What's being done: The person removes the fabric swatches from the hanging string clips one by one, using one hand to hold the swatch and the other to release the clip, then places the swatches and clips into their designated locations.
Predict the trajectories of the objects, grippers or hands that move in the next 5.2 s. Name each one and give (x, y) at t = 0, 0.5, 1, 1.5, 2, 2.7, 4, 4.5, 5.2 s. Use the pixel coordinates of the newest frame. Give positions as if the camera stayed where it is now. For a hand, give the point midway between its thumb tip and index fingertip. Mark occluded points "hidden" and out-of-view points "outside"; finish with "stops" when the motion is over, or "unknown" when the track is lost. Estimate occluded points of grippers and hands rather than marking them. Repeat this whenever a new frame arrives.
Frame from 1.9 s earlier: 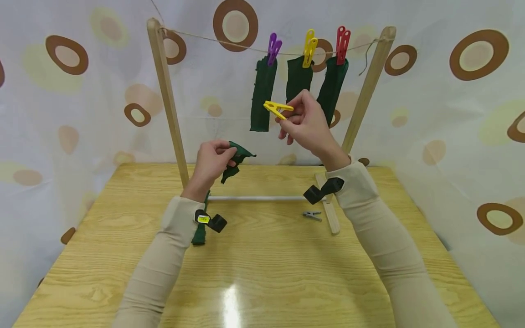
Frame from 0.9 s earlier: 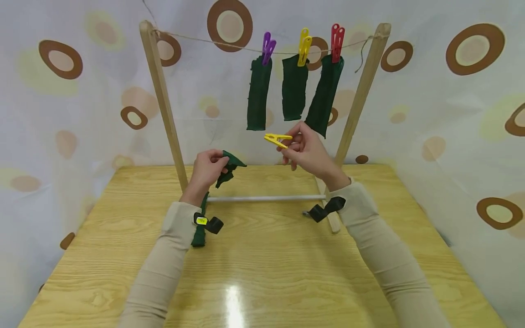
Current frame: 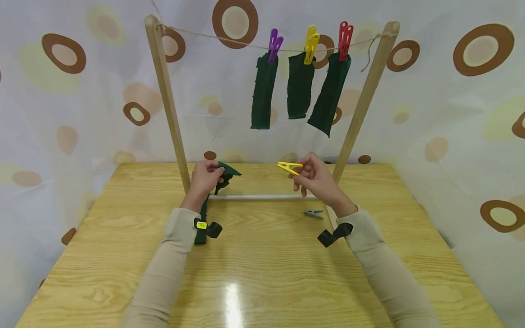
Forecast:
dark green fabric swatch: (226, 175) (222, 184) (222, 197) (222, 206) (225, 208) (224, 215) stops
yellow clothespin: (289, 167) (300, 182) (306, 192) (316, 198) (319, 200) (316, 205) stops
left hand: (231, 167) (228, 181) (228, 199) (229, 214) (226, 220) (227, 221) (235, 217) (238, 210) (237, 188)
right hand: (300, 171) (310, 186) (315, 195) (322, 199) (325, 201) (323, 204) (320, 199) (314, 194) (302, 175)

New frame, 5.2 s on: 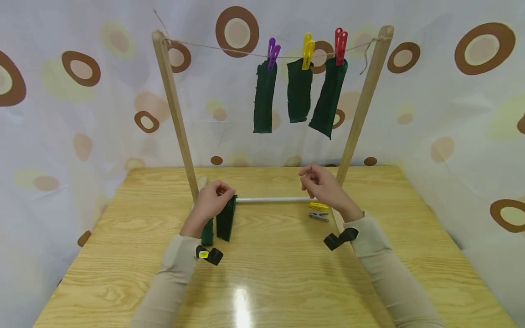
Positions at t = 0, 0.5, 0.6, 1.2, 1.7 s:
left hand: (241, 191) (248, 180) (249, 179) (253, 162) (256, 153)
right hand: (305, 177) (302, 165) (301, 163) (297, 143) (293, 103)

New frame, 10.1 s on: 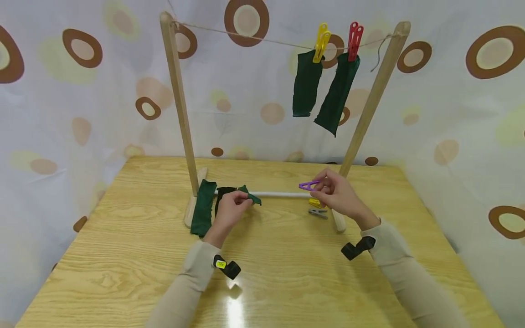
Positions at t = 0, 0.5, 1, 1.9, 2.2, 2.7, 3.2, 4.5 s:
long dark green fabric swatch: (249, 196) (247, 206) (246, 214) (248, 221) stops
purple clothespin: (309, 186) (310, 207) (312, 221) (319, 224) stops
left hand: (259, 198) (256, 213) (253, 221) (248, 218) (249, 216) (252, 213) (256, 205) (271, 177)
right hand: (316, 188) (316, 207) (319, 221) (326, 222) (329, 220) (326, 216) (326, 205) (334, 162)

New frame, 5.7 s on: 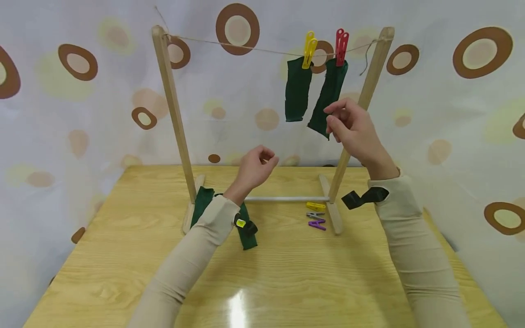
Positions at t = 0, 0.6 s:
left hand: (283, 158) (291, 144)
right hand: (331, 117) (329, 84)

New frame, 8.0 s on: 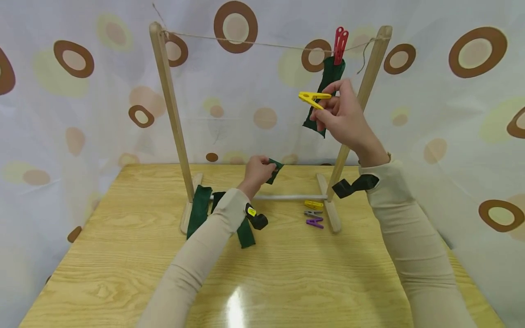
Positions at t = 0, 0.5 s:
yellow clothespin: (313, 98) (315, 117)
right hand: (321, 104) (324, 120)

